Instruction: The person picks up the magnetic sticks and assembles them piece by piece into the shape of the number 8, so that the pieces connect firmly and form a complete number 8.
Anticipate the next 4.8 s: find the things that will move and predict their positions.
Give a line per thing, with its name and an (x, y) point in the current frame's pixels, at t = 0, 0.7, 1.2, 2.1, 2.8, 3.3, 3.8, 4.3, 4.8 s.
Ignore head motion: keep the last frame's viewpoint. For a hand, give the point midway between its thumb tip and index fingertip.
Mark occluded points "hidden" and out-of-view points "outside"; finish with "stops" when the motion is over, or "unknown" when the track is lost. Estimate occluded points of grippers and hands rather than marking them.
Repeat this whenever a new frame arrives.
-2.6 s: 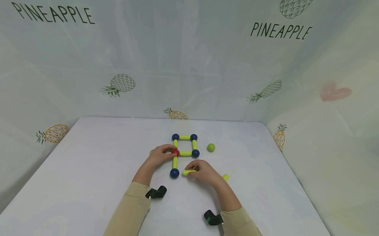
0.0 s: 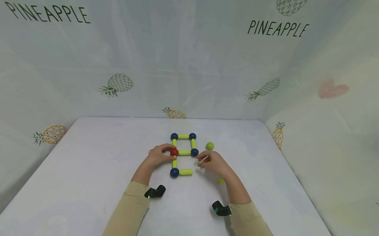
green magnetic ball: (210, 146) (210, 146) (210, 147) (210, 147) (208, 151) (206, 156) (203, 162) (201, 167) (200, 170)
right hand: (198, 164) (210, 152) (210, 148) (207, 149) (205, 152) (204, 158) (200, 164) (199, 169) (197, 172)

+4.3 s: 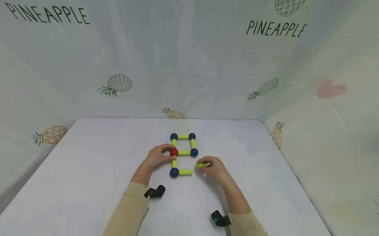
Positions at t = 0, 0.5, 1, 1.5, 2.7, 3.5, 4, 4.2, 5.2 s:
lime green magnetic stick: (222, 179) (222, 179) (222, 179) (222, 179) (222, 179) (222, 178) (220, 178) (218, 175) (203, 162)
right hand: (198, 168) (197, 172) (197, 174) (197, 173) (218, 177) (221, 185) (220, 183) (218, 180) (201, 164)

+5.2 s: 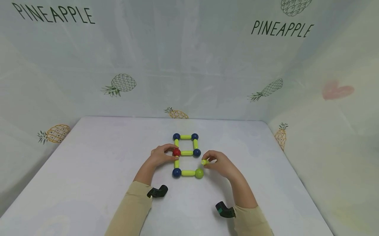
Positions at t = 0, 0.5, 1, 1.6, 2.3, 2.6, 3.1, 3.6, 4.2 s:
lime green magnetic stick: (206, 163) (200, 158) (200, 158) (199, 159) (199, 161) stops
right hand: (204, 165) (200, 159) (199, 156) (199, 157) (199, 159) stops

